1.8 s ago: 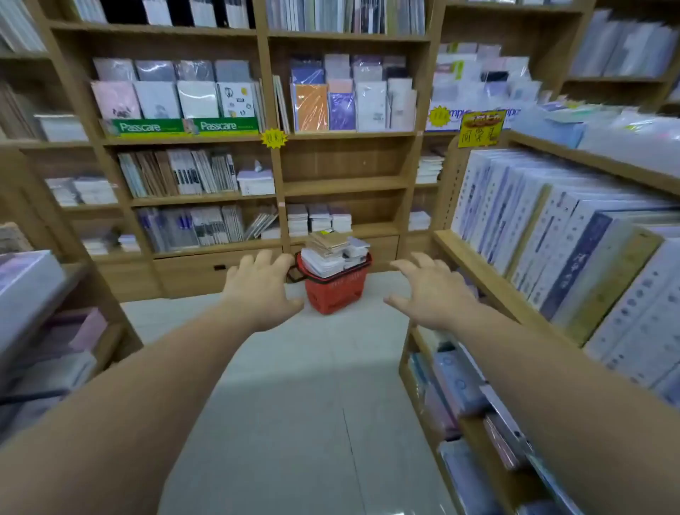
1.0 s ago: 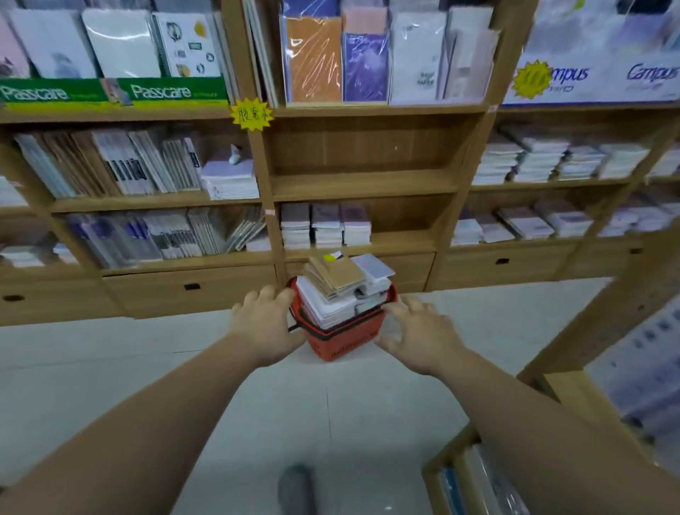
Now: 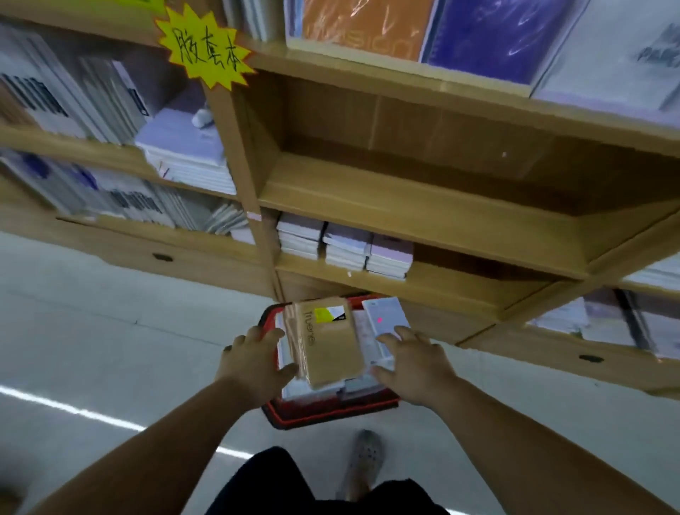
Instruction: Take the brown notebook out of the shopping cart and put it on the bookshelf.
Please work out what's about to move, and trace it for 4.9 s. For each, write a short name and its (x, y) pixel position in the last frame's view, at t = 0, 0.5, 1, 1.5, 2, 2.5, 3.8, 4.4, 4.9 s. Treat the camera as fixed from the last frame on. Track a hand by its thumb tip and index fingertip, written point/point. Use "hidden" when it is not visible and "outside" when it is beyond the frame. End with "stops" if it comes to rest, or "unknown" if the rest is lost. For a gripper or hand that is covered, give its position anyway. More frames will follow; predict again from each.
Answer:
brown Trueness notebook stack with yellow label: (327, 341) (327, 341) (327, 339) (326, 343) (326, 344) (324, 343) (406, 320) (469, 299) (446, 279)
left hand: (297, 364)/(282, 331) (308, 346)/(289, 323) (322, 337)/(289, 318) (319, 342)/(299, 320) (320, 347)/(296, 322) (317, 349)/(297, 316) (396, 323)/(381, 288) (466, 299)/(452, 272) (444, 277)/(433, 257)
right hand: (370, 365)/(379, 333) (345, 336)/(348, 317) (333, 333)/(337, 304) (329, 342)/(330, 312) (330, 341)/(329, 313) (327, 341)/(332, 308) (411, 317)/(421, 281) (475, 302)/(486, 271) (456, 282)/(462, 266)

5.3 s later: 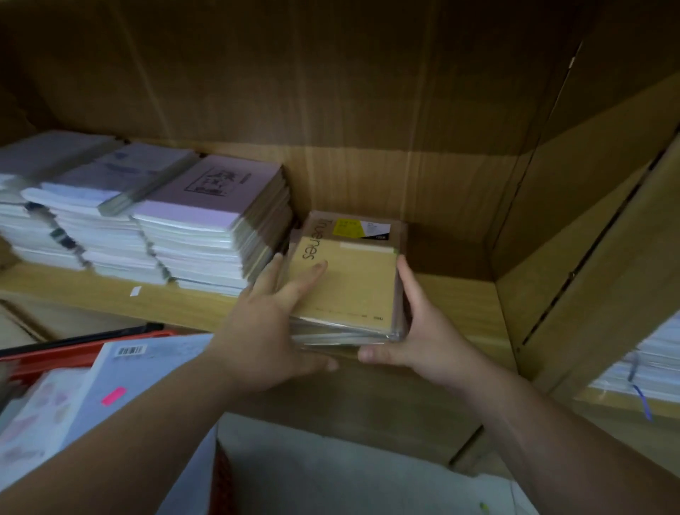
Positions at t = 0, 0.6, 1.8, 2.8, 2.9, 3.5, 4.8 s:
brown Trueness notebook stack with yellow label: (346, 274) (331, 241) (326, 232) (325, 227) (325, 227) (318, 227) (346, 243)
left hand: (341, 367)/(324, 256) (321, 334)/(317, 256) (289, 291)/(289, 244) (333, 293)/(329, 244) (332, 292)/(325, 244) (323, 281)/(321, 266) outside
right hand: (352, 359)/(391, 255) (347, 329)/(365, 245) (343, 290)/(357, 236) (337, 284)/(360, 243) (331, 292)/(360, 246) (351, 257)/(358, 244) outside

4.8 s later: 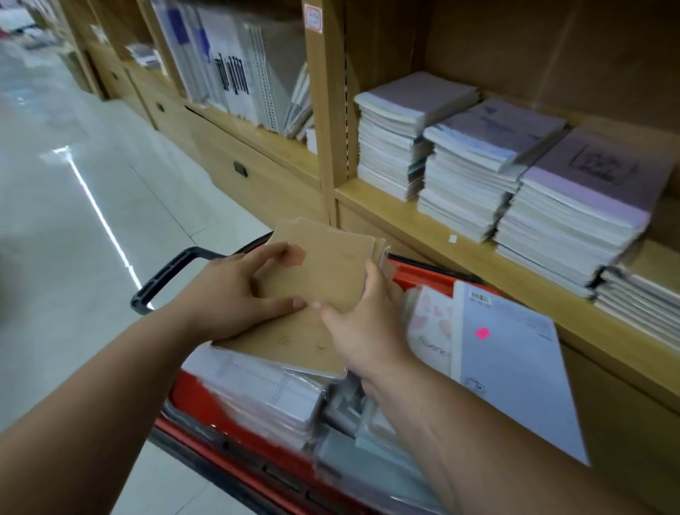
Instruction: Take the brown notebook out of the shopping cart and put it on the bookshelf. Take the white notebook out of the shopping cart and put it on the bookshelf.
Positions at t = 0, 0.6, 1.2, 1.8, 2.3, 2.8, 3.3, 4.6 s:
brown notebook stack with red hexagon: (305, 292) (318, 293) (348, 270) outside outside outside outside outside
bluish-white notebook stack with pink sticker: (513, 366) (513, 366) (513, 366) (513, 366) (513, 366) (513, 366) (513, 366) (491, 369)
left hand: (307, 300)/(294, 241) (313, 305)/(306, 247) (330, 293)/(318, 229) (678, 304)/outside outside outside outside (489, 390)/(439, 319)
right hand: (312, 300)/(367, 254) (319, 300)/(364, 244) (371, 270)/(395, 207) outside outside outside outside (511, 400)/(533, 348)

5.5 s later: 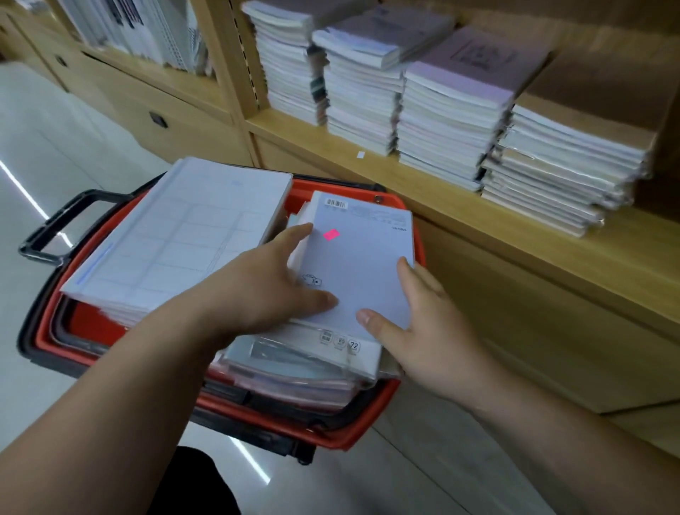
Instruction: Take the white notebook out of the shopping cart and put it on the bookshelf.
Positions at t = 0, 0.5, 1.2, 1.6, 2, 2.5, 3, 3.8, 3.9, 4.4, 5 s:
bluish-white notebook stack with pink sticker: (354, 271) (336, 260) (332, 206) (393, 184) (543, 205) (611, 260) (611, 256) (623, 205) (625, 205) (613, 199) (605, 194)
left hand: (335, 295)/(313, 216) (322, 295)/(320, 219) (325, 247)/(321, 163) (406, 232)/(399, 132) (650, 262)/(672, 124) outside (653, 355)/outside (625, 305)/(643, 236) (645, 295)/(661, 219) (622, 267)/(642, 231) outside
right hand: (358, 306)/(398, 248) (352, 295)/(368, 251) (356, 249)/(386, 191) (458, 226)/(480, 157) outside outside outside (656, 335)/outside (660, 324)/outside outside outside

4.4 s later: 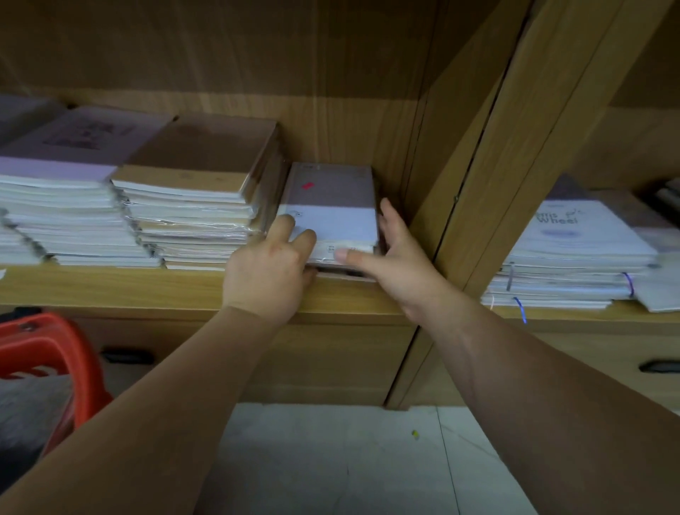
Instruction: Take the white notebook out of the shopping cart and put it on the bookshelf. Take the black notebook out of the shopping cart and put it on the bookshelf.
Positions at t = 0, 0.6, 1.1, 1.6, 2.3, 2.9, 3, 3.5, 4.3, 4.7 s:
bluish-white notebook stack with pink sticker: (328, 210) (324, 208) (324, 209) (352, 217) stops
black Nusign notebook stack: (27, 419) (27, 419) (27, 419) (27, 419) outside outside outside outside outside outside
left hand: (304, 282)/(297, 247) (329, 254)/(322, 229) (339, 273)/(331, 237) (197, 303)/(183, 260) outside outside outside outside outside outside
right hand: (335, 259)/(362, 205) (365, 227)/(375, 209) (366, 211)/(360, 209) (238, 219)/(259, 171) outside outside/(4, 399) outside/(13, 395) outside outside outside

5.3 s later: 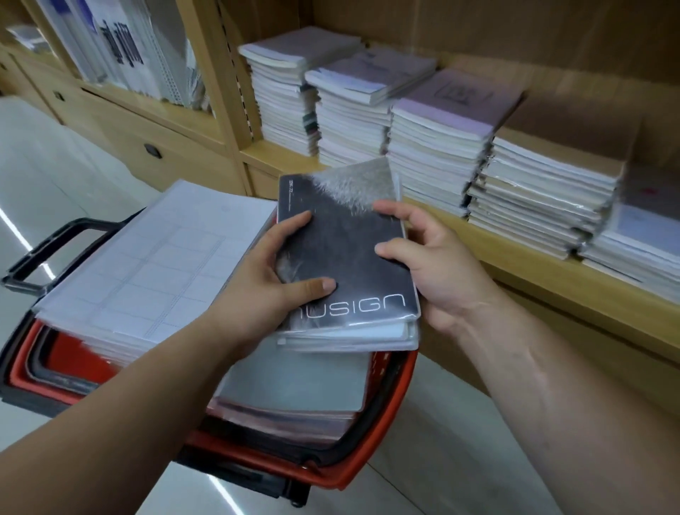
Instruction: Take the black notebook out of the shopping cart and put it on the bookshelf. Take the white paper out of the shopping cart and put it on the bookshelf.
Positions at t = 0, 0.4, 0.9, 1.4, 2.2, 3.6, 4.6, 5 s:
black Nusign notebook stack: (345, 250) (573, 211) outside outside outside outside hidden hidden
white grid paper stack: (159, 265) (159, 265) (159, 265) (159, 265) (159, 265) (159, 265) (159, 265) (181, 248)
left hand: (335, 289)/(315, 221) (506, 252)/(518, 159) outside (664, 287)/outside (612, 232)/(639, 159) (660, 269)/outside (189, 259)/(167, 199) (178, 258)/(158, 204)
right hand: (375, 255)/(368, 212) (587, 224)/(607, 166) outside outside outside outside (207, 252)/(254, 211) (205, 254)/(260, 208)

